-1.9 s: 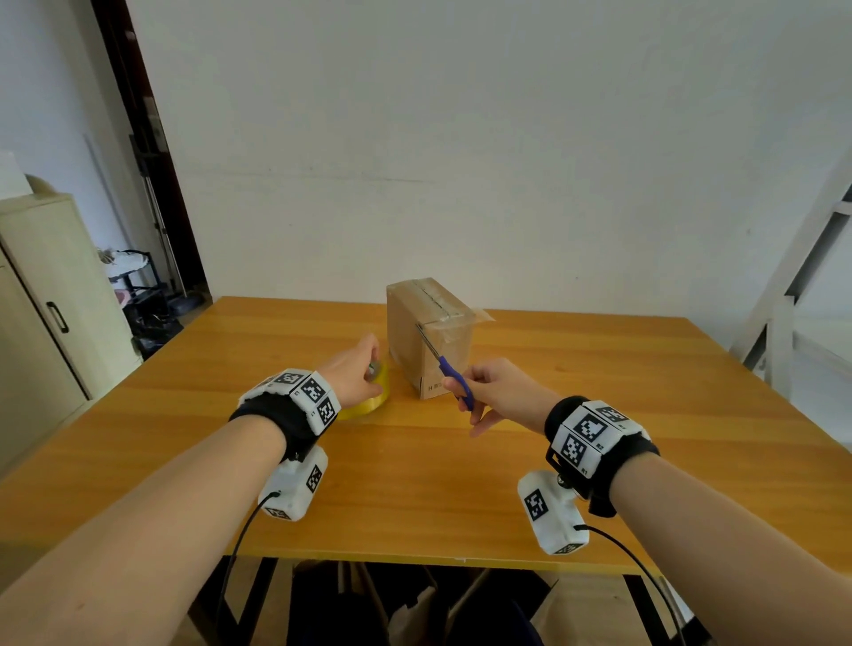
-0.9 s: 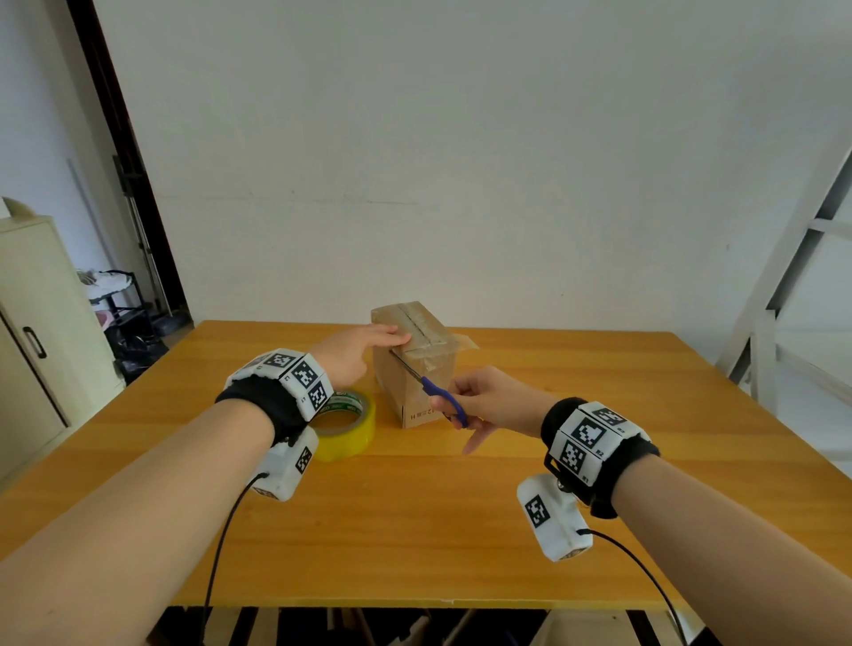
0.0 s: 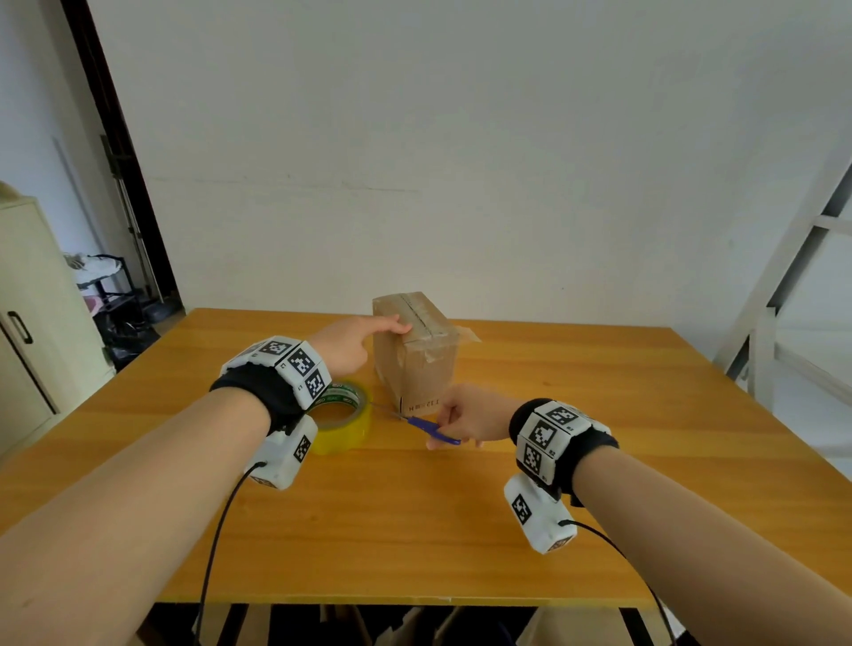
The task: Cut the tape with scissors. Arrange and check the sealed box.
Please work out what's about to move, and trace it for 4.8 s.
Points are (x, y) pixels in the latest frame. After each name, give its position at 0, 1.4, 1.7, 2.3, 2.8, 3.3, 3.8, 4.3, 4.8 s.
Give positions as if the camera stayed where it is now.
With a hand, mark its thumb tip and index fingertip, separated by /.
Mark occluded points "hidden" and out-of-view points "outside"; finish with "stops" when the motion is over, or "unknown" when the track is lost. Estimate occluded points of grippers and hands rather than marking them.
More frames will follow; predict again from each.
blue-handled scissors: (418, 424) (423, 441) stops
left hand: (349, 348)/(411, 324) (378, 365)/(392, 322) (388, 373)/(396, 322) (377, 372)/(407, 324) (393, 352)/(395, 351) (395, 342)/(401, 348) (392, 340)/(374, 328) (388, 334)/(371, 330) (373, 345)/(382, 326)
right hand: (423, 446)/(449, 448) (494, 361)/(480, 338) (478, 385)/(467, 329) (465, 389)/(457, 333) (410, 329)/(400, 319) (403, 331)/(398, 328) (404, 328)/(400, 327) (398, 335)/(402, 332) (436, 365)/(443, 307)

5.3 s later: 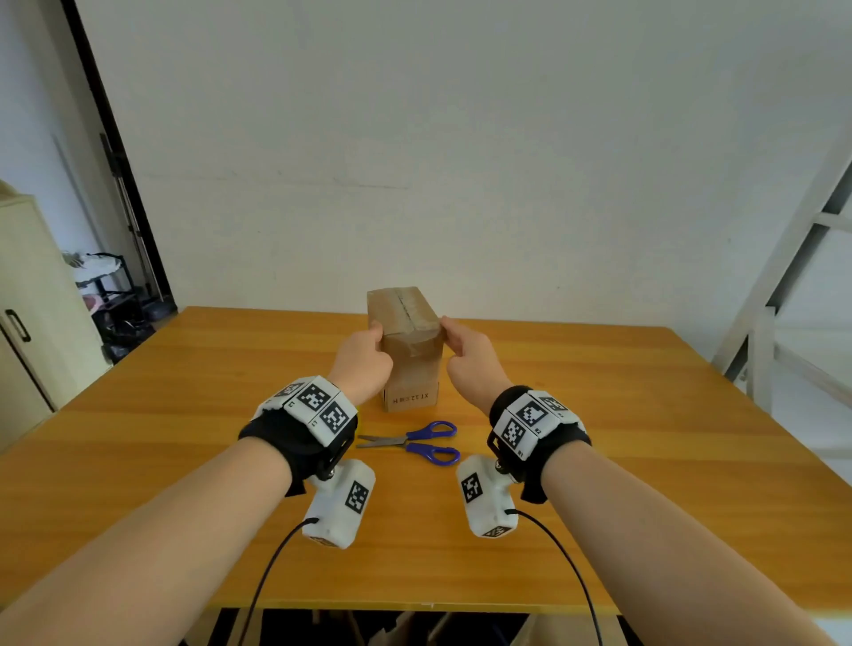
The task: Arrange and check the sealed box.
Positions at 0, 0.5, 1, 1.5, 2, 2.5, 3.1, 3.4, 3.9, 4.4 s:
left hand: (378, 357)/(391, 322) (383, 358)/(388, 334) (388, 311)/(379, 288) (397, 324)/(407, 300) (389, 324)/(398, 301) (372, 346)/(399, 301) (382, 336)/(397, 298) (385, 340)/(396, 300) (385, 342)/(395, 305) (379, 343)/(395, 297)
right hand: (458, 365)/(437, 320) (446, 352)/(423, 317) (438, 304)/(436, 286) (417, 325)/(415, 302) (422, 331)/(414, 306) (429, 349)/(415, 307) (418, 352)/(424, 294) (411, 342)/(422, 305) (417, 351)/(444, 301) (438, 370)/(459, 336)

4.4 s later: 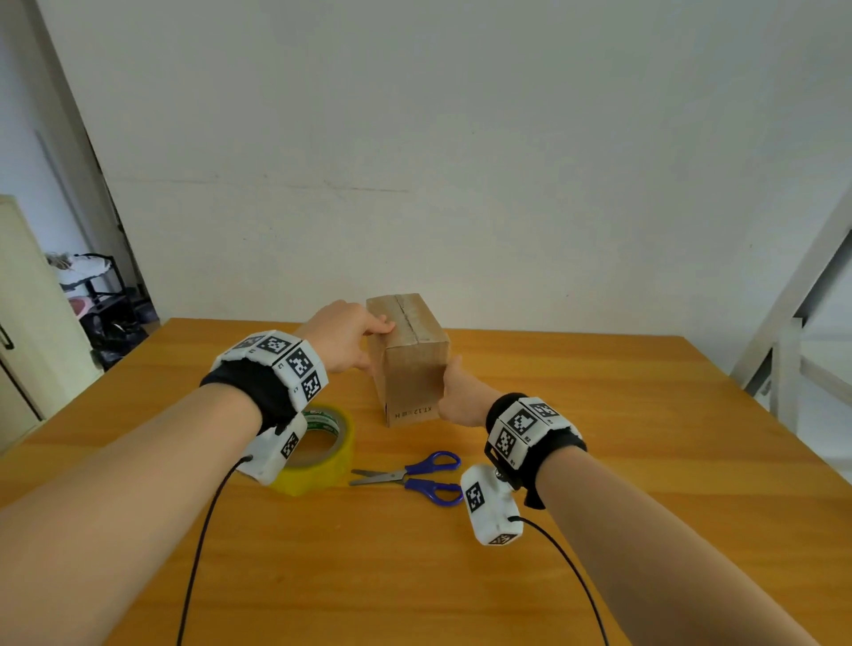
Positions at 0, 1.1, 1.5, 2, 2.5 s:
small brown cardboard box: (407, 358) (413, 347) (421, 349) (418, 341) (434, 370)
left hand: (374, 366)/(392, 314) (319, 342)/(343, 308) (358, 338)/(368, 332) (362, 312)/(354, 326) (382, 342)/(395, 347)
right hand: (439, 394)/(462, 354) (463, 318)/(467, 334) (497, 316)/(484, 337) (494, 312)/(477, 336) (488, 332)/(478, 350)

